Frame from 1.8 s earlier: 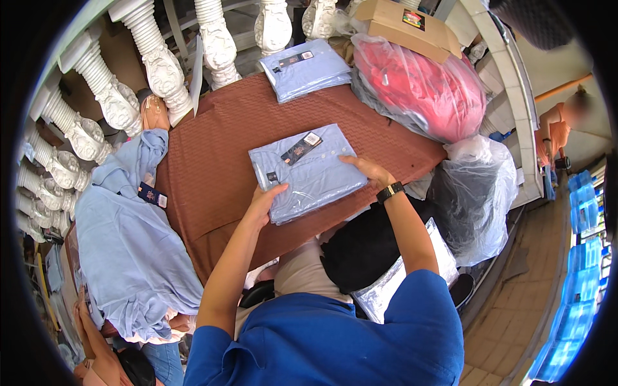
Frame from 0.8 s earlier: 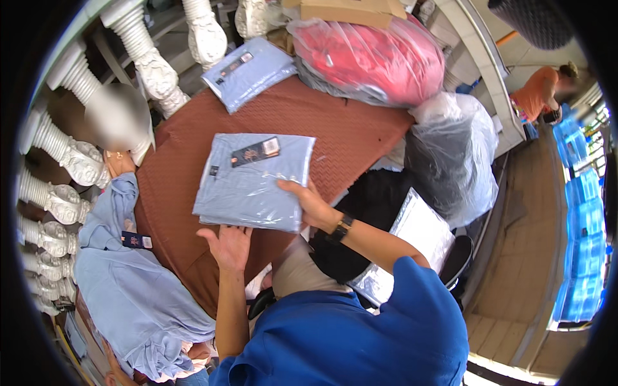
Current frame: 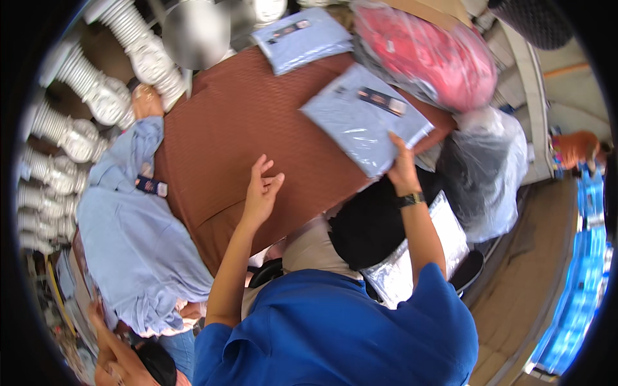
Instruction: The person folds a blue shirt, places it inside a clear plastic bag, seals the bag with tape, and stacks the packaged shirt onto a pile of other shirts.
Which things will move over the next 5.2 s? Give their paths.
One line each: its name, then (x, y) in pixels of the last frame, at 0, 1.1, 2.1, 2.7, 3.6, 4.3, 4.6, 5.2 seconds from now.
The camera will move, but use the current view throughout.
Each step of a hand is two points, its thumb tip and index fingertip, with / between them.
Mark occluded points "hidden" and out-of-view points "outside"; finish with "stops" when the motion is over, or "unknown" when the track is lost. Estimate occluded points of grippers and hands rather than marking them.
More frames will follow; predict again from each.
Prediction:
left hand: (281, 176)/(265, 156) (235, 222)/(230, 208) (233, 247)/(230, 235) (234, 238)/(229, 227) (234, 236)/(228, 225) (246, 239)/(241, 225) (245, 246)/(240, 231) (253, 232)/(247, 218)
right hand: (391, 134)/(392, 125) (398, 129)/(399, 139) (387, 143)/(405, 149) (482, 104)/(507, 95) (459, 180)/(465, 166) (398, 139)/(398, 145) (397, 129)/(397, 131) (386, 123)/(384, 118)

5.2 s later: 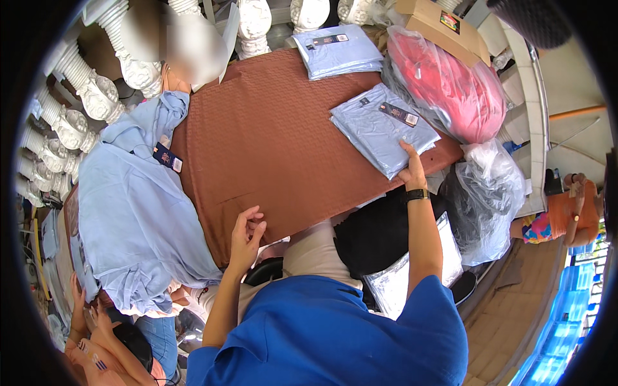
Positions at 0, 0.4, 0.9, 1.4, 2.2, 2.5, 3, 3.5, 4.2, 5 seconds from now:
bundle of bagged light blue shirts: (384, 128) (361, 93) (353, 41) (353, 41) (348, 42) (339, 48) (301, 104) (271, 162) (278, 161) (301, 148)
left hand: (263, 224)/(260, 209) (265, 214)/(260, 201) (269, 218)/(265, 208) (270, 219)/(266, 210) (269, 219)/(265, 210) (268, 222)/(264, 213) (266, 210)/(257, 196) (257, 178)/(230, 173) (272, 177)/(253, 178) (295, 165)/(281, 165)
right hand: (402, 141)/(399, 137) (391, 101)/(386, 96) (365, 42)/(359, 45) (363, 54)/(358, 60) (363, 44)/(368, 43) (357, 54)/(362, 59) (331, 109)/(327, 108) (321, 159)/(334, 167) (319, 165)/(324, 168) (324, 150)/(325, 140)

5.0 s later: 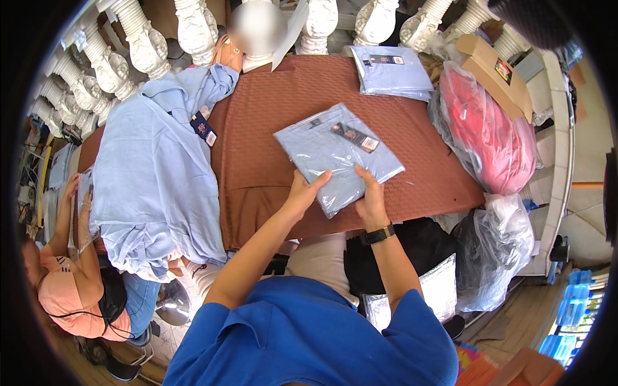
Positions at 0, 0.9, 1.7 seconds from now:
bundle of bagged light blue shirts: (338, 157) (342, 141) (368, 42)
left hand: (328, 172)/(312, 168) (309, 139)/(287, 130) (343, 51)/(345, 50)
right hand: (359, 165)/(361, 155) (351, 160)/(361, 146) (361, 52)/(383, 44)

